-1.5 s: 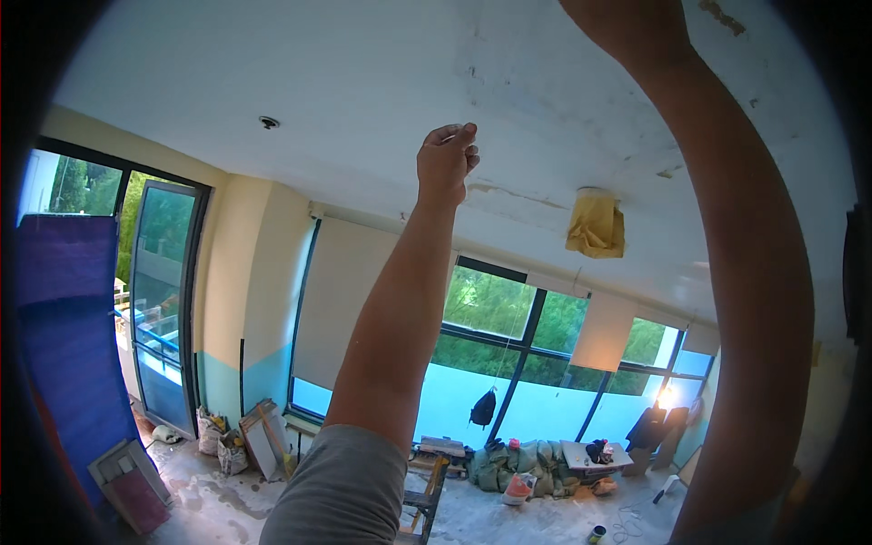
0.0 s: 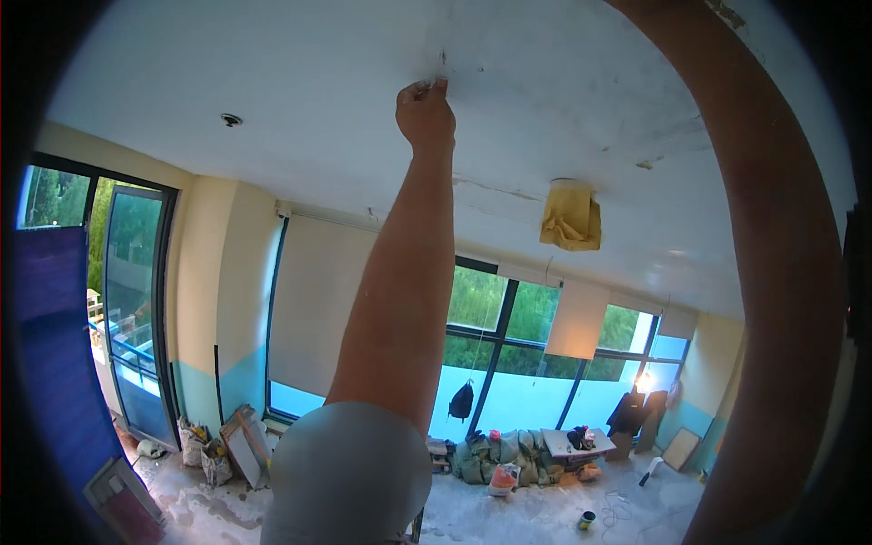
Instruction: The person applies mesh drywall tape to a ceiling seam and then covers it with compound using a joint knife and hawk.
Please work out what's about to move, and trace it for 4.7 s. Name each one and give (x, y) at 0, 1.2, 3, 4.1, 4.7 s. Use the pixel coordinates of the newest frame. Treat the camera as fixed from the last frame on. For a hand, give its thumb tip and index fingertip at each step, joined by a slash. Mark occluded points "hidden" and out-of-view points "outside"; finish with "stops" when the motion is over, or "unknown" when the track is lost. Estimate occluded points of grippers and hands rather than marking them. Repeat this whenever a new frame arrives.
left hand: (439, 78)/(426, 82) (444, 79)/(428, 81) (463, 53)/(424, 75) outside outside

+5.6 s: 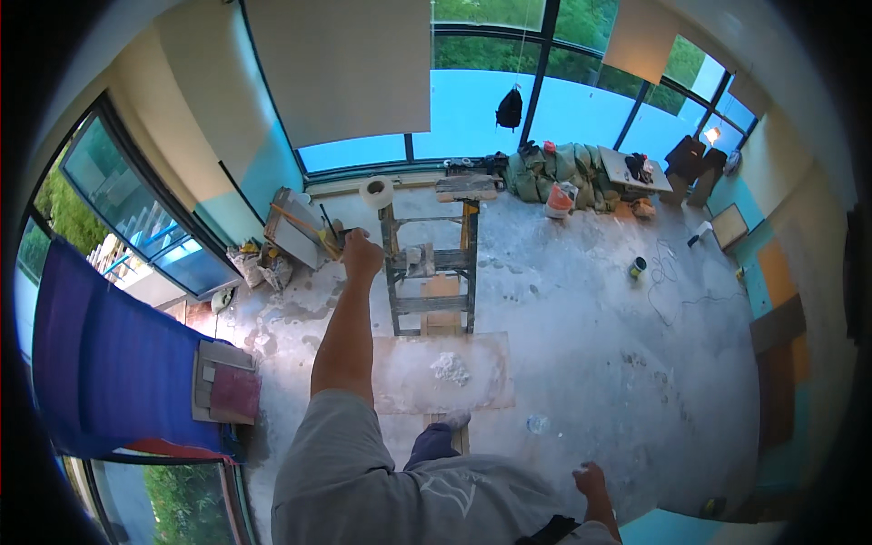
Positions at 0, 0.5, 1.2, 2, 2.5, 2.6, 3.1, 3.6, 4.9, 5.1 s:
roll of white mesh drywall tape: (376, 192) (376, 192) (398, 211) (599, 465) outside hidden hidden hidden (542, 449) (549, 454)
left hand: (369, 241)/(364, 231) (373, 211)/(366, 190) (400, 228)/(389, 217) (566, 470)/(593, 439) outside unknown
right hand: (577, 470)/(584, 468) (558, 503)/(560, 509) (541, 483)/(545, 489) (617, 439)/(616, 433) (768, 465)/(772, 464) unknown

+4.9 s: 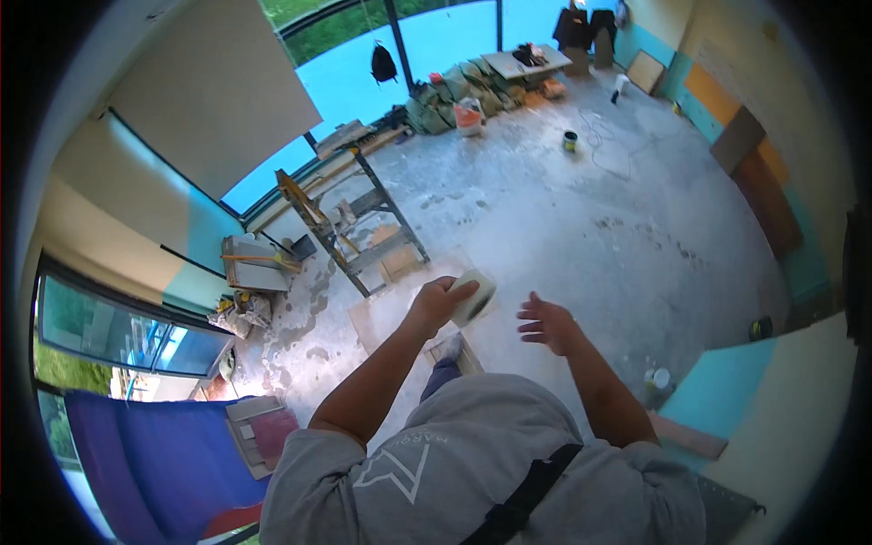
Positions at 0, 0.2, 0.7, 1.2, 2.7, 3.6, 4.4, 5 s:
roll of white mesh drywall tape: (471, 297) (488, 302) (493, 292) (489, 289) (515, 235) (514, 243) (503, 300) (489, 254)
wide rectangular metal joint knife: (341, 138) (341, 138) (341, 138) (341, 138) (479, 228) (487, 233) (345, 138) (345, 138)
left hand: (477, 286)/(470, 292) (488, 292)/(488, 301) (496, 279)/(498, 302) (420, 222)/(408, 212) (452, 240)/(468, 231) (461, 241)/(478, 232) (346, 147)/(347, 140) (416, 190)/(411, 181)
right hand: (536, 292)/(528, 302) (513, 291)/(505, 301) (512, 281)/(511, 278) (515, 285)/(511, 278) (525, 255)/(532, 232) (524, 262)/(538, 229) (521, 297)/(536, 287) (514, 255)/(527, 252)

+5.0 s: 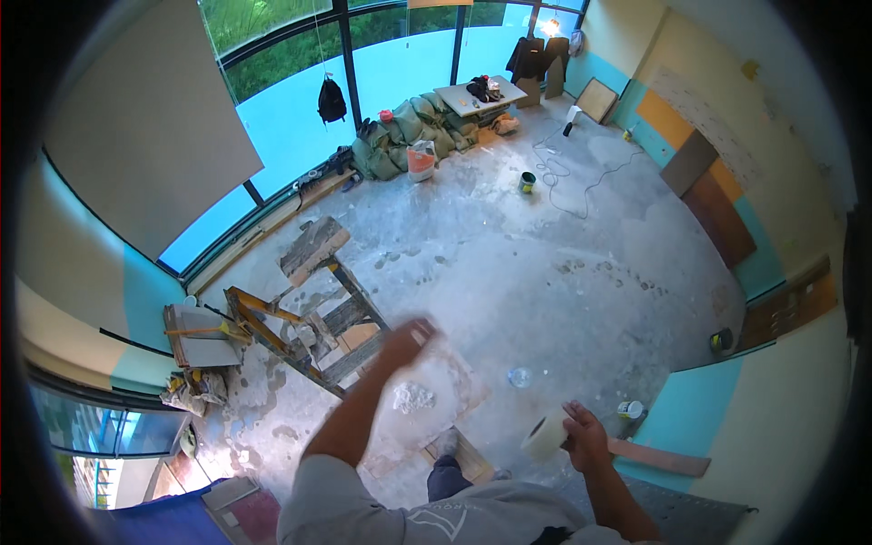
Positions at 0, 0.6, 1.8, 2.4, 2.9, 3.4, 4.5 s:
roll of white mesh drywall tape: (546, 435) (498, 430) (229, 312) (218, 313) (225, 332) stops
left hand: (425, 335)/(414, 320) (486, 452)/(489, 428) (241, 324)/(227, 312) (262, 320)/(237, 305) (519, 495)/(515, 462) unknown
right hand: (564, 422)/(567, 404) (524, 413)/(533, 384) (548, 435)/(549, 422) (546, 444)/(540, 432) (561, 499)/(529, 489) unknown

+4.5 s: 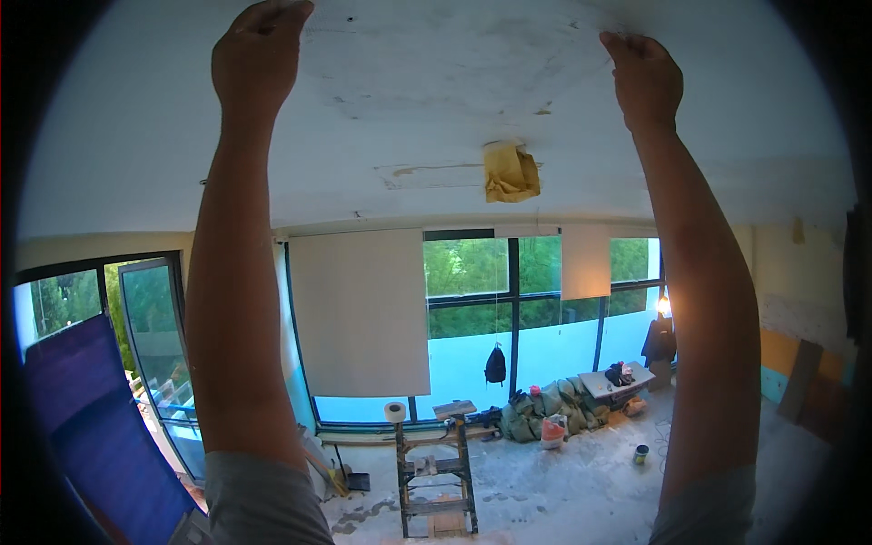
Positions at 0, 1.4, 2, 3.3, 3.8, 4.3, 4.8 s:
left hand: (309, 7)/(295, 11) (313, 1)/(283, 10) (361, 10)/(333, 10) (331, 16)/outside outside unknown
right hand: (607, 33)/(617, 43) (595, 28)/(617, 40) (583, 22)/(587, 50) (570, 29)/(580, 19) (642, 11)/(644, 14) (722, 25)/(718, 15) (673, 90)/(677, 79)

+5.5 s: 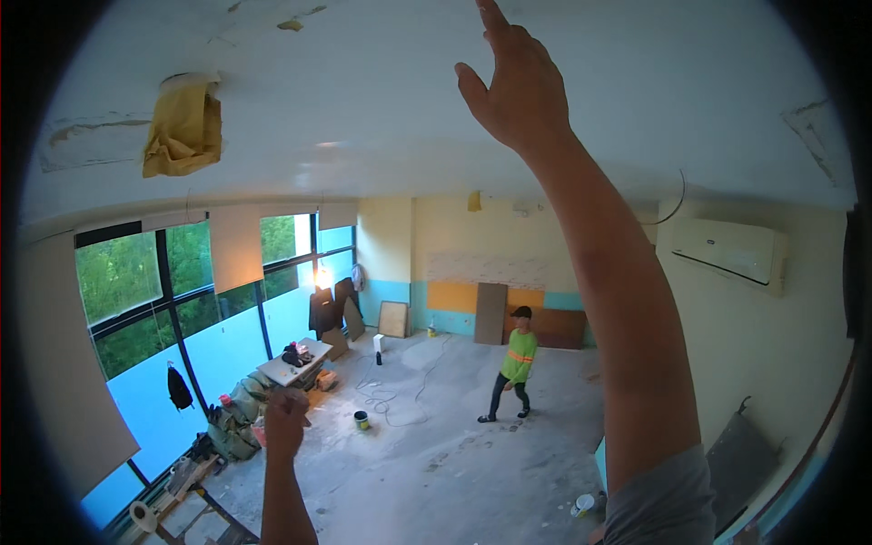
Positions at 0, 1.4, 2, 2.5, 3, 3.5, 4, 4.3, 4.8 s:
wide rectangular metal joint knife: (181, 474) (181, 474) (181, 474) (181, 474) (181, 474) (190, 481) outside outside outside
left hand: (301, 398)/(301, 398) (367, 480)/(363, 485) (269, 503)/(269, 504) outside (187, 503)/(199, 511) (183, 503)/(187, 505) outside outside outside
right hand: (473, 67)/outside (429, 378)/(430, 370) outside outside outside outside outside outside outside

